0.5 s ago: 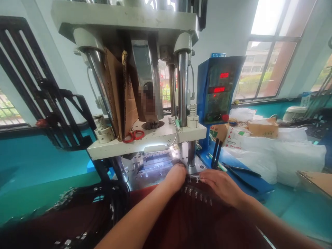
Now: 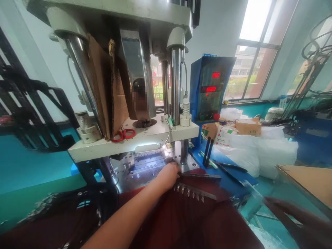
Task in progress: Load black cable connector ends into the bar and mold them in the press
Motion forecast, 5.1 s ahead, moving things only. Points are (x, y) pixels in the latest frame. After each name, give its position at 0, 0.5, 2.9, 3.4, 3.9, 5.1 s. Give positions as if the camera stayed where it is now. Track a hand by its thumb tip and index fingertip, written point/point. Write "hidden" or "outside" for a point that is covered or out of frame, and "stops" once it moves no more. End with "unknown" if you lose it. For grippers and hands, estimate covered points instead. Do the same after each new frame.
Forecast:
metal bar with black cables attached: (193, 192) (192, 190) (145, 161) (147, 157) (144, 157) (142, 159)
left hand: (181, 176)/(180, 174) (162, 184)/(169, 180) (140, 161)/(140, 158) unknown

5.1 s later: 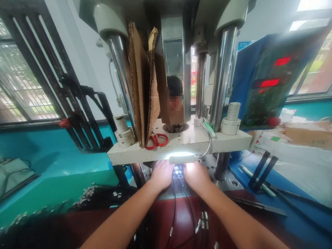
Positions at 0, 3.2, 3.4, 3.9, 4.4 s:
left hand: (170, 171)/(176, 164) (168, 170)/(169, 163) (163, 171)/(171, 163) (162, 170)/(171, 160) (168, 169)/(176, 161)
right hand: (187, 167)/(185, 168) (192, 165)/(191, 161) (186, 165)/(187, 163) (181, 166)/(182, 164) (178, 167)/(180, 161)

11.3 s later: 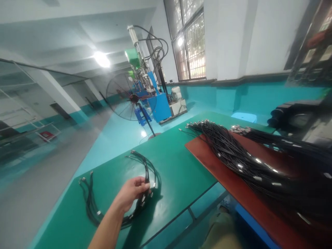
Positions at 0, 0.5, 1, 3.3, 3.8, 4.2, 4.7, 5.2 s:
bunch of black cables with metal connectors: (147, 190) (145, 190) (145, 183) hidden hidden hidden hidden hidden

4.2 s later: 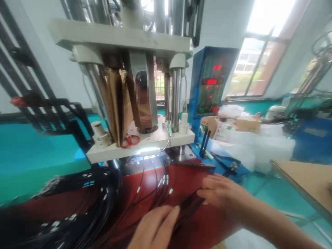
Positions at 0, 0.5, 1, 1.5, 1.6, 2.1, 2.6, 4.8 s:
bunch of black cables with metal connectors: (184, 209) (199, 190) (202, 192) (206, 190) (206, 190) (209, 193) (203, 188) (198, 185)
left hand: (183, 243)/(185, 202) (201, 205)/(197, 199) (188, 215)/(195, 195) (188, 200)/(195, 190) (190, 198)/(195, 194) (207, 208)/(206, 192) (202, 188)/(204, 190) (205, 201)/(199, 186)
right hand: (202, 198)/(202, 204) (223, 173)/(218, 162) (219, 174)/(218, 174) (229, 172)/(228, 178) (230, 174)/(230, 182) (211, 173)/(206, 170) (203, 167)/(196, 166) (195, 179)/(194, 182)

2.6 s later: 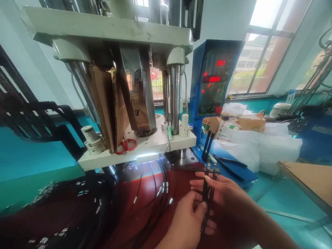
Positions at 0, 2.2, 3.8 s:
bunch of black cables with metal connectors: (206, 201) (202, 199) outside
left hand: (206, 201)/(208, 202) (210, 222)/(203, 201) outside
right hand: (206, 176)/(198, 174) (197, 191)/(197, 194) unknown

